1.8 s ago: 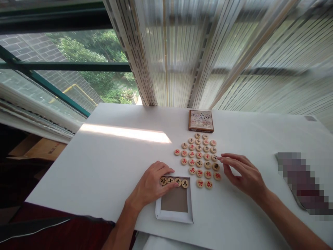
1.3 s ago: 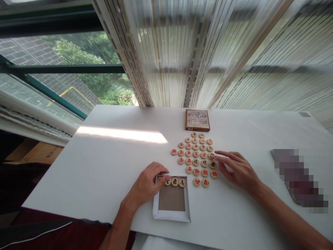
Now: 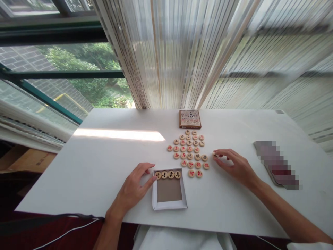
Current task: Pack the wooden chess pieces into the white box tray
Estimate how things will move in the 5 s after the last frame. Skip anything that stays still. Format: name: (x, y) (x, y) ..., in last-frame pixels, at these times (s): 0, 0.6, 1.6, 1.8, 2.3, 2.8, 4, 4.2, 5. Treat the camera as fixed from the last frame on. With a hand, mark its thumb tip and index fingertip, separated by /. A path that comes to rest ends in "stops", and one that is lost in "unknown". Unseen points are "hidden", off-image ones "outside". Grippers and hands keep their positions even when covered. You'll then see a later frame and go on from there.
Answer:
round wooden chess piece with black 士 character: (217, 156) (176, 178) (168, 183) (168, 182) (168, 186) (162, 185) (159, 185) (159, 184) (157, 183)
left hand: (154, 175)/(155, 166) (161, 181)/(161, 174) (173, 184)/(168, 183) (171, 183)/(167, 186) (164, 179)/(165, 184) (150, 182)/(154, 171) (150, 181)/(157, 171) (150, 181)/(157, 171) (153, 181)/(158, 171)
right hand: (217, 158)/(214, 154) (177, 185)/(176, 175) (173, 188)/(169, 184) (171, 191)/(168, 186) (172, 191)/(169, 186) (168, 190)/(161, 191) (165, 191)/(160, 191) (162, 189)/(160, 190) (163, 188)/(157, 186)

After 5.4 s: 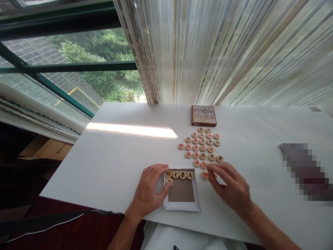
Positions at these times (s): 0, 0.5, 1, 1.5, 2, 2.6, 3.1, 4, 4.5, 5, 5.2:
round wooden chess piece with black 象 character: (220, 159) (220, 158) (223, 152) (222, 154) (195, 176) (183, 185) (183, 190) (177, 191) (176, 189) stops
left hand: (168, 181)/(170, 169) (167, 179)/(170, 169) (165, 176)/(169, 169) (163, 175)/(166, 165) (166, 178)/(170, 171) (181, 190)/(179, 179) (180, 192)/(183, 186) (173, 192)/(177, 188) (173, 191)/(176, 184) stops
right hand: (210, 172)/(204, 167) (221, 159)/(221, 155) (222, 156)/(219, 151) (222, 159)/(219, 152) (197, 177)/(193, 176) (182, 181)/(177, 183) (182, 182)/(177, 178) (180, 189)/(177, 189) (180, 189)/(180, 190) (177, 192)/(178, 188) (177, 192)/(182, 187)

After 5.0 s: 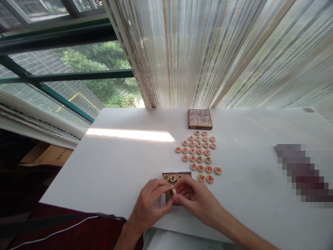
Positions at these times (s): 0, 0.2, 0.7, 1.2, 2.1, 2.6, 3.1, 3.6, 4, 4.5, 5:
left hand: (170, 196)/(174, 188) (170, 196)/(174, 188) (171, 195)/(173, 186) (168, 195)/(170, 191) (166, 204)/(160, 184) (166, 215)/(162, 186) (167, 215)/(163, 192) (165, 212)/(163, 196) (163, 201)/(163, 189) (163, 198)/(165, 189) (164, 199)/(167, 191)
right hand: (172, 196)/(174, 192) (173, 196)/(177, 191) (174, 190)/(177, 191) (173, 188)/(174, 189) (174, 192)/(169, 192) (174, 199)/(166, 199) (168, 201)/(169, 201) (170, 195)/(171, 202) (176, 197)/(171, 197) (175, 199)/(171, 198) (176, 199)/(171, 200)

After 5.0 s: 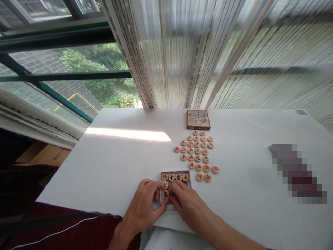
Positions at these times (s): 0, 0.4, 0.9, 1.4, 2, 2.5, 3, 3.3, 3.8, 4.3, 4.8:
round wooden chess piece with black 馬 character: (210, 145) (210, 145) (210, 145) (210, 145) (212, 146) (217, 152) (217, 152) (216, 156) (183, 185) (177, 191) (176, 191)
left hand: (163, 197)/(165, 190) (163, 195)/(164, 185) (158, 184)/(159, 180) (159, 184)/(160, 181) (159, 184)/(160, 181) (159, 184)/(160, 181) (159, 185)/(160, 181) (158, 185)/(159, 182) (168, 191)/(168, 186) (175, 189)/(175, 187) (174, 195)/(176, 184)
right hand: (175, 197)/(170, 198) (177, 192)/(171, 195) (214, 155)/(208, 150) (218, 147)/(212, 143) (218, 148)/(212, 146) (223, 155)/(218, 153) (219, 155)/(217, 150) (218, 159)/(216, 153) (185, 191)/(184, 181) (178, 197)/(178, 187) (180, 195)/(177, 186)

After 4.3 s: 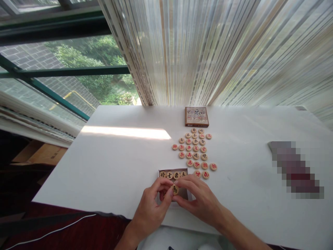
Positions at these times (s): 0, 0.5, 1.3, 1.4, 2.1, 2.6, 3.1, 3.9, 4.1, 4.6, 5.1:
left hand: (172, 188)/(173, 185) (171, 193)/(174, 182) (172, 194)/(173, 182) (172, 195)/(174, 182) (175, 200)/(179, 191) (175, 201)/(177, 191) (173, 198)/(175, 187) (174, 193)/(172, 191) (174, 192)/(172, 192) (169, 188)/(173, 188) (172, 192)/(175, 182)
right hand: (176, 195)/(175, 186) (178, 193)/(174, 184) (179, 194)/(175, 187) (179, 193)/(175, 187) (173, 197)/(181, 189) (179, 189)/(180, 191) (180, 194)/(177, 190) (177, 201)/(175, 197) (176, 202)/(174, 197) (177, 200)/(174, 192) (179, 195)/(177, 187)

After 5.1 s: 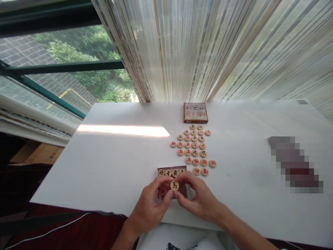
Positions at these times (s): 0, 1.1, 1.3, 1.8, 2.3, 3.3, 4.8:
round wooden chess piece with black 馬 character: (174, 185) (180, 179) (181, 178) (190, 178) (190, 185) (193, 183) (193, 190)
left hand: (171, 190)/(173, 180) (159, 184)/(162, 176) (159, 186)/(162, 178) (159, 184)/(164, 177) (159, 181)/(163, 172) (165, 176)/(169, 166) (173, 172)/(172, 164)
right hand: (177, 193)/(176, 185) (182, 179)/(180, 180) (188, 175)/(181, 175) (195, 183)/(191, 179) (195, 189)/(191, 185) (201, 187)/(193, 181) (197, 190)/(192, 188)

